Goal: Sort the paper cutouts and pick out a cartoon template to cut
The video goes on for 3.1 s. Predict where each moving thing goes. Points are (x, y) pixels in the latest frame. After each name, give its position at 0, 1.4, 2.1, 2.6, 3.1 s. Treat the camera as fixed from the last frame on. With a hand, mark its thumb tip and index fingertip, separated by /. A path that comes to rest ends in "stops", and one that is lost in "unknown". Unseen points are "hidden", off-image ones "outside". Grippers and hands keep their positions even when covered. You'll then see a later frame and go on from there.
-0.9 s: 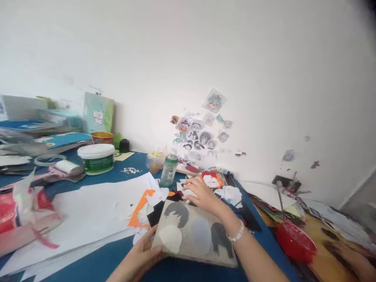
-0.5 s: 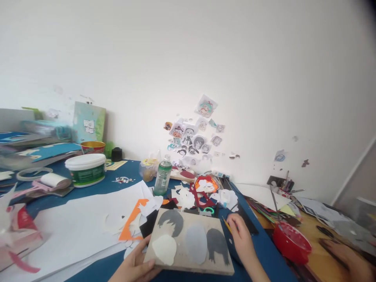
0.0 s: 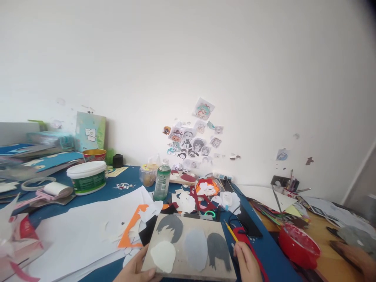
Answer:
left hand: (156, 263)/(155, 240) (159, 256)/(154, 239) (159, 263)/(160, 239) (157, 263)/(165, 241) (157, 259)/(159, 240)
right hand: (237, 245)/(234, 254) (239, 245)/(238, 257) (236, 249)/(234, 257) (234, 251)/(232, 259) (231, 250)/(230, 255)

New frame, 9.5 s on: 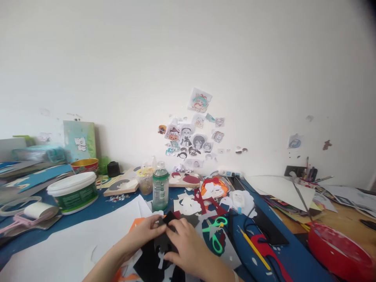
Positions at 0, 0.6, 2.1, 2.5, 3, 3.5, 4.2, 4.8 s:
stack of grey and black cut paper sheets: (170, 251) (179, 237) (138, 198) (144, 201) (166, 217) (158, 211) (148, 204) (167, 216)
cream scalloped paper scraps: (188, 204) hidden (185, 206) (198, 200) (198, 202) (173, 221) (144, 205) (168, 216)
dark red cut paper sheet: (209, 205) (209, 205) (209, 205) (209, 205) (209, 205) (209, 205) (198, 208) (209, 220)
left hand: (168, 224)/(169, 221) (159, 212)/(163, 202) (124, 197)/(123, 192) (131, 197)/(129, 194) (154, 204)/(152, 201) unknown
right hand: (163, 259)/(163, 231) (203, 210)/(199, 208) (196, 222)/(186, 220) (209, 198)/(204, 197) (210, 209)/(205, 202) (167, 257)/(153, 259) (203, 207)/(200, 197) (184, 226)/(174, 222)

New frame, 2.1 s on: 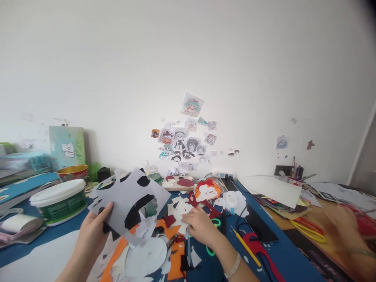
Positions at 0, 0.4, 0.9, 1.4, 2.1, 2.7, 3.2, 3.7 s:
stack of grey and black cut paper sheets: (130, 204) (137, 206) (159, 222) (151, 216) (141, 209) (160, 220) (157, 212) hidden
cream scalloped paper scraps: (179, 210) (191, 203) (190, 205) (166, 225) (136, 210) (161, 220) (166, 235) hidden
dark red cut paper sheet: (206, 208) (206, 208) (206, 208) (206, 208) (192, 211) (200, 222) (157, 232) (143, 222)
left hand: (115, 203)/(115, 199) (123, 203)/(121, 201) (146, 209)/(144, 206) unknown
right hand: (190, 226)/(179, 224) (202, 200)/(198, 200) (202, 211)/(198, 204) (159, 262)/(144, 265) (196, 210)/(194, 200) (176, 229)/(166, 226) (184, 207)/(181, 200) (177, 200)/(170, 195)

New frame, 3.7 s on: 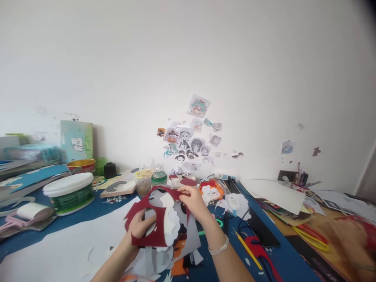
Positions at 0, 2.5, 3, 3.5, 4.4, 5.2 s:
green-labelled plastic bottle: (159, 177) (269, 203) (292, 219) (316, 236) stops
stack of grey and black cut paper sheets: hidden (125, 198) (130, 201) (127, 202) (140, 208) (148, 214)
dark red cut paper sheet: (150, 218) (110, 202) (116, 204) (117, 203) (131, 208) (140, 213)
round white paper cutout: (153, 253) (153, 253) (153, 253) (153, 253) (154, 193) (148, 211)
right hand: (182, 198)/(176, 193) (262, 190)/(282, 189) unknown

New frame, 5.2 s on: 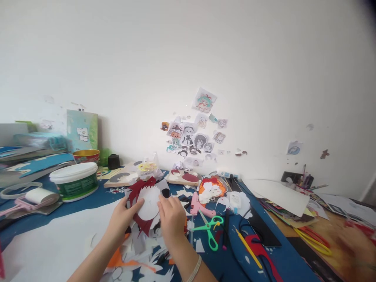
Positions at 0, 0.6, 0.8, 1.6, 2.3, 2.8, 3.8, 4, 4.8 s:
stack of grey and black cut paper sheets: (150, 205) (154, 214) (154, 216) (120, 190) (119, 190) (119, 192) (146, 215) (147, 218) (143, 202)
dark red cut paper sheet: (142, 204) (147, 211) (147, 213) (94, 193) (92, 194) (93, 193) (139, 223) (142, 191) (123, 176)
round white paper cutout: (149, 202) (154, 208) (153, 209) (110, 191) (109, 192) (110, 192) hidden hidden hidden
orange cut paper sheet: (117, 257) (117, 257) (117, 257) (117, 257) (143, 234) (149, 228) (153, 201) (152, 206) (147, 199)
left hand: (146, 197)/(139, 196) (152, 199)/(148, 198) (153, 200)/(150, 199) (106, 192)/(93, 202) (104, 192)/(92, 200) (104, 194)/(92, 201) (145, 201)/(143, 197) (142, 194)/(142, 196) (126, 192)/(114, 189)
right hand: (161, 201)/(159, 195) (160, 205)/(156, 207) (157, 207)/(151, 210) (146, 231)/(150, 227) (172, 203)/(165, 194) (132, 237)/(131, 239) (156, 210)/(147, 203) (144, 220)/(134, 215) (162, 209)/(160, 198)

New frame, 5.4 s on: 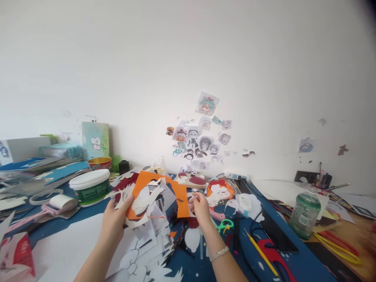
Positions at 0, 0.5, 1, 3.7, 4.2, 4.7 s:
dark red cut paper sheet: (126, 184) (125, 182) (129, 183) (128, 189) stops
orange cut paper sheet: (157, 194) (153, 192) (162, 193) (143, 200) stops
small cartoon paper template: hidden hidden hidden (226, 182) (238, 191) (251, 201)
left hand: (136, 194)/(115, 196) (134, 194)/(120, 193) (140, 195)/(123, 194) (135, 197)/(124, 199) stops
right hand: (191, 195)/(190, 194) (180, 200)/(180, 198) (191, 191)/(190, 191) (229, 185)/(224, 181) unknown

